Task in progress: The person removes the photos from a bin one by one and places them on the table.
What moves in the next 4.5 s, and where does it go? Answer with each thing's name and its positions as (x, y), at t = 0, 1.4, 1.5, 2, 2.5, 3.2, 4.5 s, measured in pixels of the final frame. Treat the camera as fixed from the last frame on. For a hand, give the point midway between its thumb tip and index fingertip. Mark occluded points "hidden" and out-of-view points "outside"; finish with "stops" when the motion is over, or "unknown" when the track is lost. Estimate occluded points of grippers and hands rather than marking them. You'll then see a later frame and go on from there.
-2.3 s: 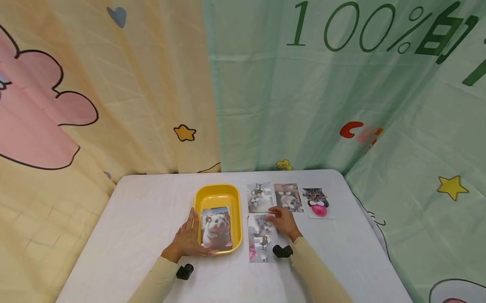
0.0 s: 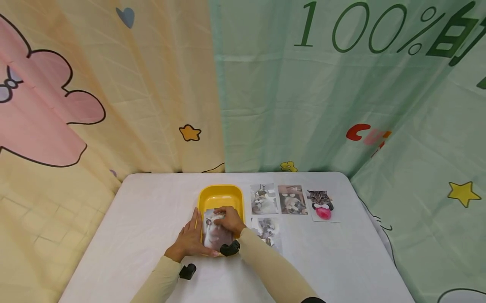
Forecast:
white hamster photo: (218, 229) (239, 219) (241, 219) (266, 221) (297, 231) (302, 240) (301, 240)
right hand: (211, 219) (244, 203) (247, 202) (268, 203) (296, 214) (300, 223) (237, 205)

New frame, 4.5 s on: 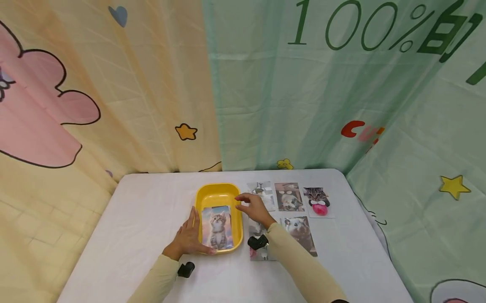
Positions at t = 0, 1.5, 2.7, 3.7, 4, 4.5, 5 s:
kitten photo with pastel sky: (217, 228) (217, 228) (222, 224) (269, 209) (290, 215) (326, 233) (332, 240)
right hand: (234, 203) (215, 213) (223, 203) (271, 189) (291, 196) (323, 212) (331, 221)

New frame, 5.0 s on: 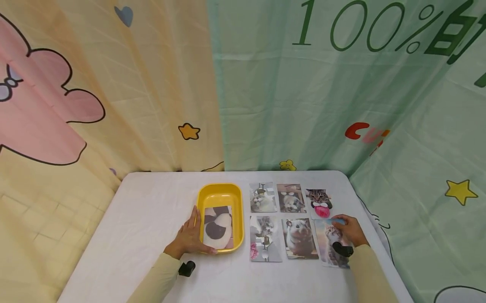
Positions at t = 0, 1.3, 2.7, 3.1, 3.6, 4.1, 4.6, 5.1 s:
gray and cream close-up photo: (218, 227) (218, 227) (218, 228) (215, 229) (215, 228) (229, 219) (261, 215) (317, 221)
right hand: (333, 223) (270, 203) (213, 214) (214, 213) (214, 214) (234, 202) (270, 199) (323, 204)

